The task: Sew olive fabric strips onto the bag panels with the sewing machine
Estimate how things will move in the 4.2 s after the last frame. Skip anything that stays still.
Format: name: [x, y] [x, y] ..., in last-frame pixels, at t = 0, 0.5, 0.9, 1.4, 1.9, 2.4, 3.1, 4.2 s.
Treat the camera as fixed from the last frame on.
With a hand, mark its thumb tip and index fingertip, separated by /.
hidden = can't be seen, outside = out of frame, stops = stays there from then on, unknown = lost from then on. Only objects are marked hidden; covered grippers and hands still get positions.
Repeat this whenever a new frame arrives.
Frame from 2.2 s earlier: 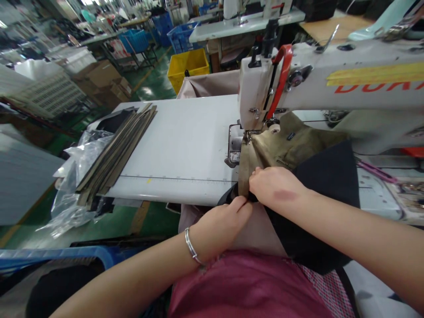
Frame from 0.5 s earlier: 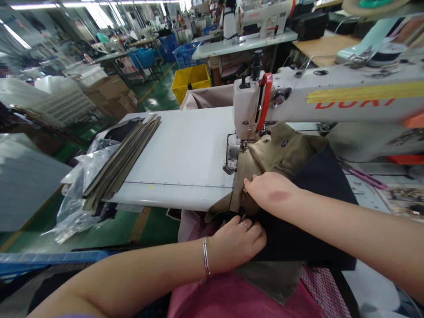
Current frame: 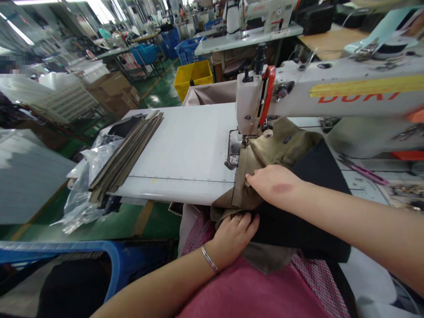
olive and black bag panel: [291, 190] [285, 190] [269, 194] [272, 188] [265, 192] [267, 191] [267, 191] [266, 183]
olive fabric strip: [240, 178] [240, 176] [240, 176] [242, 170] [241, 174] [242, 155] [244, 154] [248, 158]
left hand: [247, 234]/[258, 219] [215, 212]/[208, 206] [189, 171]/[188, 175] [218, 149]/[218, 145] [238, 183]/[246, 174] [247, 163]/[239, 176] [248, 161]/[239, 174] [244, 165]/[248, 164]
right hand: [256, 181]/[251, 180] [258, 183]/[251, 182] [261, 184]/[255, 186] [259, 185]/[249, 171] [256, 185]/[247, 180] [262, 187]/[251, 183] [263, 187]/[251, 184] [260, 170]/[252, 173]

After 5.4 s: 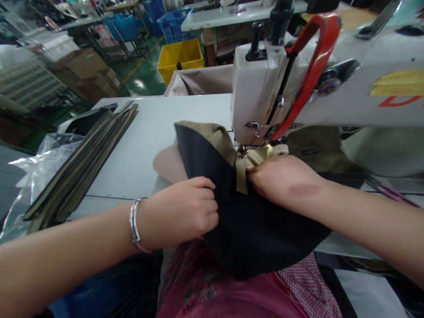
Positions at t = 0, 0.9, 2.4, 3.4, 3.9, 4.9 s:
olive fabric strip: [241, 174] [235, 178] [243, 160] [243, 162] [241, 162] [238, 176]
left hand: [215, 223]/[214, 226] [208, 246]/[195, 246] [240, 169]/[240, 167] [245, 175]/[240, 167] [241, 170]/[240, 169] [234, 169]/[242, 161]
right hand: [256, 180]/[262, 186] [245, 188]/[252, 182] [248, 170]/[245, 168] [249, 169]/[246, 168] [245, 176]/[244, 167] [247, 193]/[245, 188]

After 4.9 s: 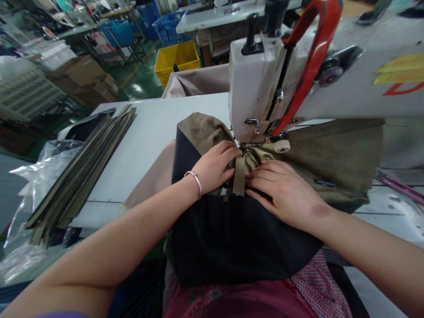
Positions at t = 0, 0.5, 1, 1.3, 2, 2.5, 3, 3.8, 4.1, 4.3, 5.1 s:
olive fabric strip: [239, 175] [239, 148] [237, 175] [238, 174] [243, 154] [243, 153] [244, 171] [240, 158] [242, 156] [246, 166] [245, 166]
left hand: [236, 168]/[243, 159] [246, 157]/[235, 169] [232, 169]/[240, 162] [234, 170]/[241, 167] [246, 162]/[231, 174] [247, 162]/[233, 174] [240, 178]/[247, 175] [244, 164]/[234, 173] [246, 159]/[233, 172] [245, 173]/[244, 176] [240, 171]/[245, 171]
right hand: [250, 192]/[247, 187] [253, 197]/[245, 187] [254, 195]/[246, 188] [250, 195]/[247, 189] [251, 198]/[243, 186] [251, 198]/[242, 187] [251, 191]/[249, 170] [257, 191]/[248, 179] [256, 191]/[246, 180] [256, 191]/[251, 179] [255, 183]/[250, 168]

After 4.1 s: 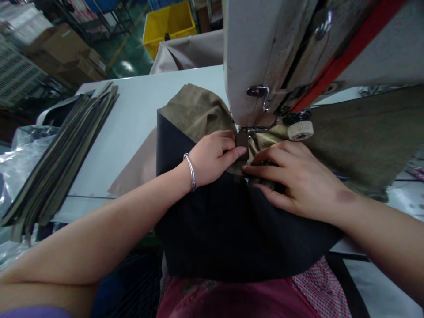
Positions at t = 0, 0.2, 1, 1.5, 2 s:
olive and black bag panel: [248, 190] [247, 191] [244, 188] [243, 184] [243, 183]
olive fabric strip: [242, 144] [246, 156] [245, 157] [244, 153] [244, 152]
left hand: [247, 148]/[230, 164] [245, 165]/[243, 168] [239, 163]/[245, 162] [239, 157]/[245, 156] [238, 155]/[245, 155]
right hand: [257, 187]/[246, 173] [257, 187]/[252, 172] [256, 177]/[251, 159] [258, 170]/[251, 152] [257, 168]/[249, 151]

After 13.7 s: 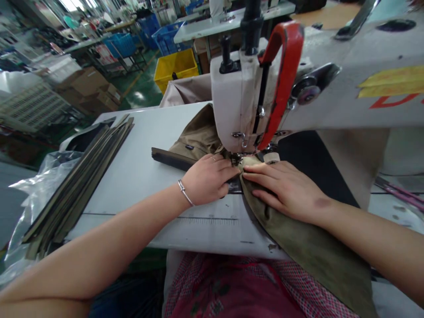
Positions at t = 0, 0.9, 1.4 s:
right hand: [256, 192]/[245, 177] [247, 197]/[244, 178] [247, 193]/[243, 174]

